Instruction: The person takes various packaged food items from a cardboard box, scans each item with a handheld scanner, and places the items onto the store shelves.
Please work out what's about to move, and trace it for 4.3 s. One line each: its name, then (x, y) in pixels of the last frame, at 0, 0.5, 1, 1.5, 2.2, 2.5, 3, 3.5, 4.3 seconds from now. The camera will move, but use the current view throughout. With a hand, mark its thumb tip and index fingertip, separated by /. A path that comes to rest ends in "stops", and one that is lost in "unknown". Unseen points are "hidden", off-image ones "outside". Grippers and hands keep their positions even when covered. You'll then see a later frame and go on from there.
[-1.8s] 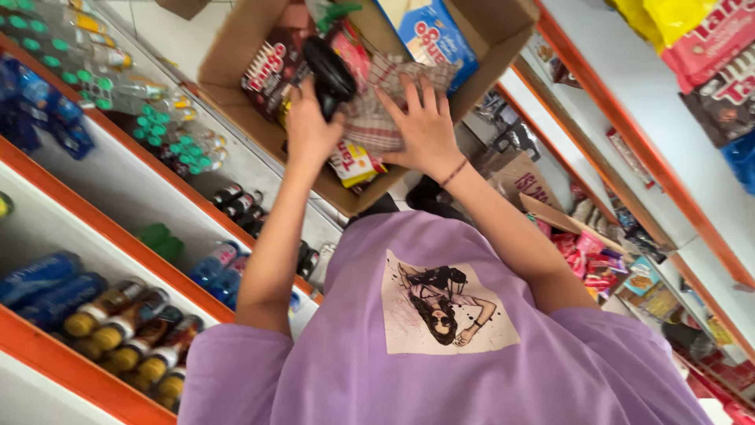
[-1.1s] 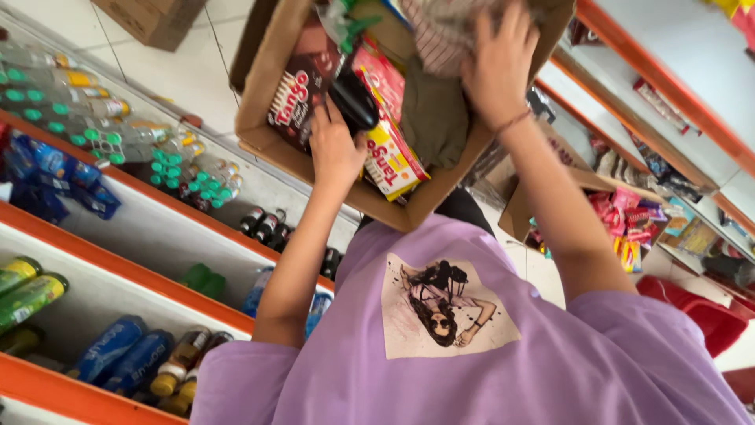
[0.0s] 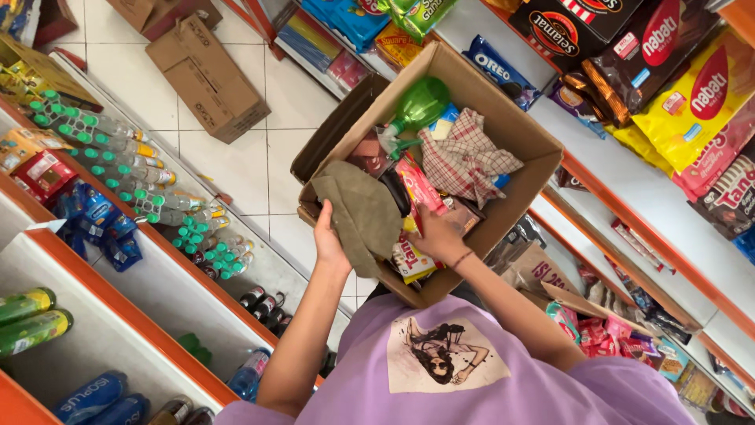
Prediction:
olive green cloth: (360, 213) (359, 205) (510, 238) (640, 266) (649, 294) (602, 263) (715, 318) (704, 221) (443, 168)
yellow Tango cheese wafer pack: (412, 250) (427, 229) (534, 192) (677, 224) outside outside outside (697, 302) (537, 258)
left hand: (327, 202)/(353, 191) (355, 211)/(352, 195) (522, 284)/(542, 242) (639, 307)/(683, 269) (645, 332)/(680, 303) (620, 297)/(604, 259) (704, 367)/(742, 325) (698, 263)/(696, 217) (452, 170)/(442, 151)
right hand: (409, 236)/(420, 211) (423, 234)/(419, 220) (540, 234)/(509, 209) (642, 293)/(619, 243) outside/(726, 216) outside outside/(733, 213) (674, 273)/(624, 240) (545, 251)/(502, 235)

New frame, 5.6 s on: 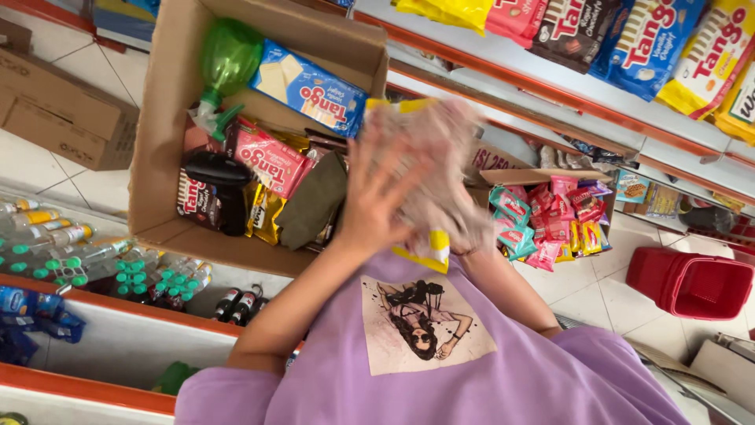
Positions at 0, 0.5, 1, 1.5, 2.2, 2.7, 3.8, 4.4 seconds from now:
black handheld barcode scanner: (219, 177) (219, 177) (219, 177) (219, 177) (219, 177) (219, 177) (257, 163) (471, 199)
red and white checkered cloth: (431, 171) (489, 100) (488, 178) (423, 212) (463, 148) (287, 73) (331, 102) (331, 102)
yellow Tango cheese wafer pack: (419, 183) (479, 164) (567, 83) (493, 89) (421, 109) (366, 208) (355, 215) (548, 230)
left hand: (434, 226)/(440, 169) (469, 142)/(485, 87) (470, 214)/(484, 178) (463, 197)/(436, 164) (460, 179)/(443, 130) (293, 95)/(267, 57) (281, 196)/(244, 165) (431, 245)/(442, 211)
right hand: (449, 158)/(412, 146) (507, 130)/(474, 117) (602, 89)/(560, 57) (523, 92)/(507, 60) (453, 143)/(426, 130) (378, 191)/(348, 201) (390, 201)/(344, 179) (586, 206)/(511, 193)

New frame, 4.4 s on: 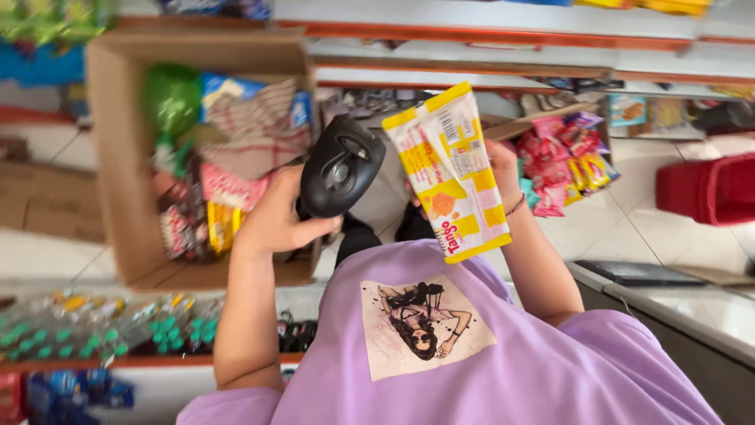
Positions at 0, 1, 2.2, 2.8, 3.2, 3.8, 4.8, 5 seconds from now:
black handheld barcode scanner: (340, 168) (573, 145) (554, 24) outside (542, 11) (396, 157) (140, 247) (135, 240)
yellow Tango cheese wafer pack: (448, 174) (536, 144) outside outside outside (550, 4) stops
pink Tango strawberry wafer pack: (230, 189) (230, 189) (230, 189) (230, 189) (230, 189) (230, 189) (199, 181) (206, 172)
left hand: (337, 224)/(340, 189) (531, 196)/(541, 149) (533, 99)/(529, 41) (557, 65)/outside (533, 75)/(526, 63) (417, 177)/(396, 164) (197, 232)/(193, 235) (196, 229)/(194, 230)
right hand: (483, 137)/(410, 149) (584, 136)/(616, 93) (594, 35)/(603, 2) (584, 7)/outside (584, 12)/outside (452, 123)/(459, 98) (218, 219)/(179, 189) (217, 213)/(176, 166)

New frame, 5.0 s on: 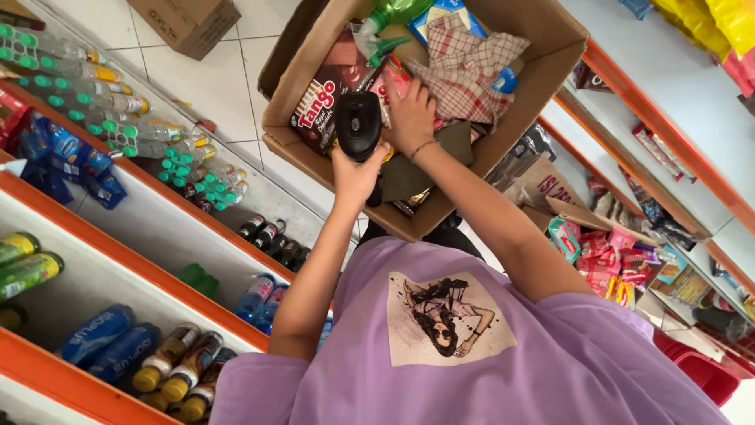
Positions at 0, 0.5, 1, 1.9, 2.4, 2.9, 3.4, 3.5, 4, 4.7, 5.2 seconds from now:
black handheld barcode scanner: (357, 125) (363, 127) (478, 206) (647, 307) (623, 261) (599, 164) (612, 114) (613, 117) (609, 124) (598, 115) (595, 114)
pink Tango strawberry wafer pack: (395, 89) (441, 111) (567, 171) (697, 256) (681, 243) (723, 104) (722, 44) (719, 41) (726, 33) (742, 52) (742, 52)
left hand: (387, 146)/(381, 144) (389, 155)/(382, 140) (473, 243)/(486, 201) (626, 350)/(653, 308) (610, 309)/(630, 274) (605, 211)/(607, 166) (616, 161)/(609, 137) (616, 164)/(609, 140) (613, 168)/(603, 150) (605, 161)/(611, 127) (603, 158)/(606, 133)
right hand: (381, 133)/(390, 68) (438, 127)/(427, 85) (628, 223)/(577, 168) (631, 329)/(718, 290) (658, 320)/(651, 282) (682, 172)/(681, 143) (694, 106)/(713, 99) (692, 99)/(713, 94) (693, 91)/(708, 85) outside/(746, 119) outside/(736, 124)

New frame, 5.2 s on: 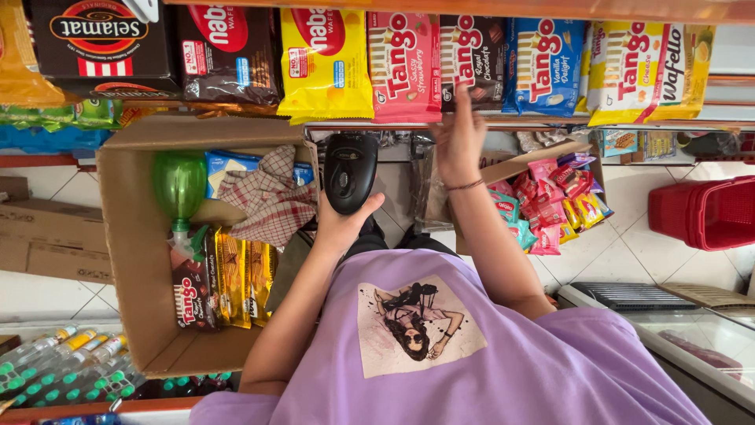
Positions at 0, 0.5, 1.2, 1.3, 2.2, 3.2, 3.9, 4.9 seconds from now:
black handheld barcode scanner: (349, 172) (352, 174) (348, 172) (349, 174) (222, 265) hidden (211, 287) (211, 287)
red and white checkered cloth: (269, 197) (269, 197) (269, 197) (269, 197) (250, 211) (210, 272) (184, 314) (184, 314)
olive green cloth: (290, 267) (290, 267) (290, 267) (290, 267) (290, 267) (290, 267) (275, 272) (235, 291)
blue Tango vanilla wafer pack: (232, 169) (232, 169) (232, 169) (232, 169) (232, 169) (232, 169) (232, 169) (250, 195)
left hand: (381, 197)/(372, 175) (383, 197)/(372, 176) (379, 197)/(370, 180) (379, 197)/(371, 181) (256, 267)/(225, 264) (224, 293)/(183, 276) (249, 298)/(225, 288) (178, 351)/(205, 292)
right hand: (466, 83)/(464, 91) (420, 86)/(424, 74) (408, 84)/(414, 71) (406, 86)/(413, 71) (267, 257)/(233, 231) (213, 283)/(207, 274) (262, 291)/(258, 286) (248, 208)/(245, 182)

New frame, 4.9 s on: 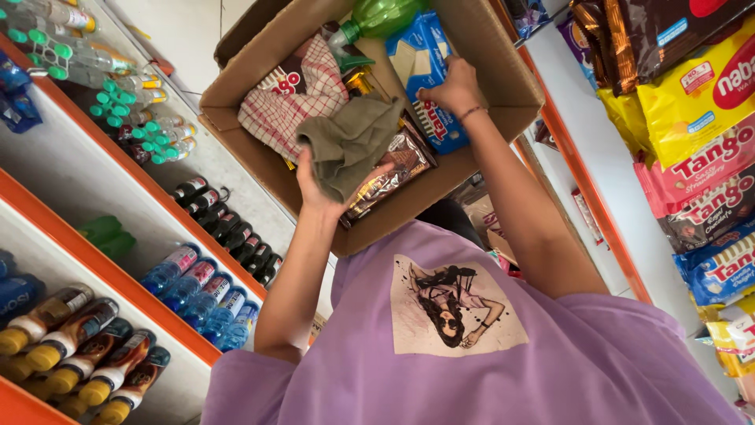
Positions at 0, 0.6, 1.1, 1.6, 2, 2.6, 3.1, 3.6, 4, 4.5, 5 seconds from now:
red and white checkered cloth: (293, 104) (293, 104) (293, 104) (293, 104) (293, 104) (293, 104) (293, 104) (293, 104) (293, 104) (293, 104) (388, 150)
olive green cloth: (348, 142) (448, 118) (533, 169) (553, 236) (439, 254) (420, 250) (470, 245) (480, 256) (494, 174) (472, 258) (445, 224)
blue Tango vanilla wafer pack: (431, 85) (504, 98) (575, 171) (575, 172) (615, 251) (533, 233) (521, 208) (515, 184) (446, 244) (625, 279) (616, 277)
left hand: (297, 144)/(350, 119) (476, 170)/(458, 82) (572, 228)/(584, 185) (556, 308)/(587, 272) (463, 287)/(455, 233) (449, 282)/(434, 249) (484, 316)/(507, 257) (482, 311)/(507, 280) (510, 226)/(530, 185) (457, 305)/(490, 283) (417, 204)/(441, 146)
right hand: (418, 92)/(439, 70) (496, 168)/(480, 116) (559, 212)/(521, 159) (610, 217)/(562, 179) (690, 278)/(658, 208) (602, 236)/(563, 193) (547, 225)/(502, 186) (545, 222)/(494, 184) (493, 220)/(465, 192) (651, 304)/(631, 236) (638, 320)/(620, 250)

